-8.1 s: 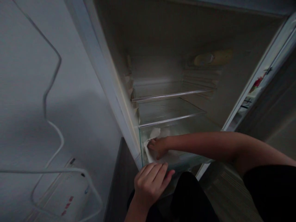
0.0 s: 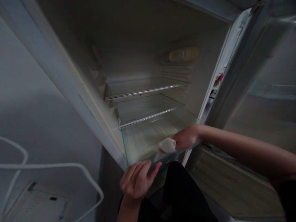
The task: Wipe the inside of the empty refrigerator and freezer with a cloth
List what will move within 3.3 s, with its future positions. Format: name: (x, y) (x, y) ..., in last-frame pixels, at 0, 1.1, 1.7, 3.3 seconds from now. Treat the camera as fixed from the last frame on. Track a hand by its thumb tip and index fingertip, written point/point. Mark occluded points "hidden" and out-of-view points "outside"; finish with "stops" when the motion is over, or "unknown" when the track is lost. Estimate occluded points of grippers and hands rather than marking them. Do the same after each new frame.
white cloth: (166, 147) (197, 147) (195, 144) (169, 135)
clear greenish crisper drawer: (156, 139) (157, 137) (158, 134) (151, 118)
left hand: (155, 163)/(151, 163) (164, 172)/(165, 161) (163, 163)/(164, 153) (166, 151)/(165, 145)
right hand: (173, 151)/(172, 150) (188, 153)/(188, 144) (187, 150)/(186, 142) (174, 142)/(162, 141)

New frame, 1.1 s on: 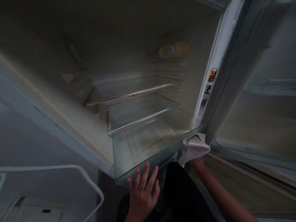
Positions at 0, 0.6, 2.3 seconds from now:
white cloth: (194, 148) (192, 145) (165, 138)
clear greenish crisper drawer: (150, 142) (151, 137) (145, 120)
left hand: (158, 179)/(158, 169) (158, 168)/(158, 158) (161, 156)/(160, 149)
right hand: (186, 155)/(185, 146) (184, 152)/(183, 143) (169, 144)/(158, 144)

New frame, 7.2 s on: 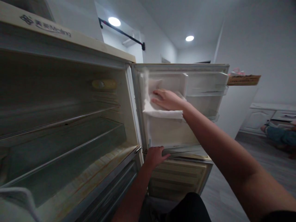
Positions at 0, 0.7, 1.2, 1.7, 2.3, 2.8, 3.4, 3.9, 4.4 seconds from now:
white cloth: (155, 102) (166, 116) (150, 117) (150, 114) (149, 109) (172, 109) (150, 67) (155, 89) (150, 98)
right hand: (152, 97)/(154, 97) (159, 108)/(166, 113) (145, 118)/(147, 109) unknown

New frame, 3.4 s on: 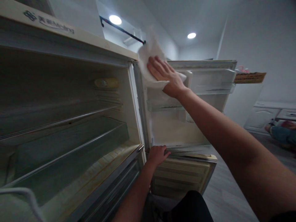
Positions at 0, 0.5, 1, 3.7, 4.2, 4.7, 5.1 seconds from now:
white cloth: (154, 65) (158, 87) (152, 97) (197, 82) (190, 85) (182, 88) (204, 100)
refrigerator door with clear shelves: (186, 109) (186, 108) (185, 108) (174, 109) stops
left hand: (170, 153)/(165, 152) (169, 154)/(165, 153) (169, 154)/(165, 152) (170, 156)/(160, 156) stops
right hand: (158, 83)/(154, 70) (163, 97)/(163, 83) (155, 101)/(152, 102) (196, 87)/(194, 88) unknown

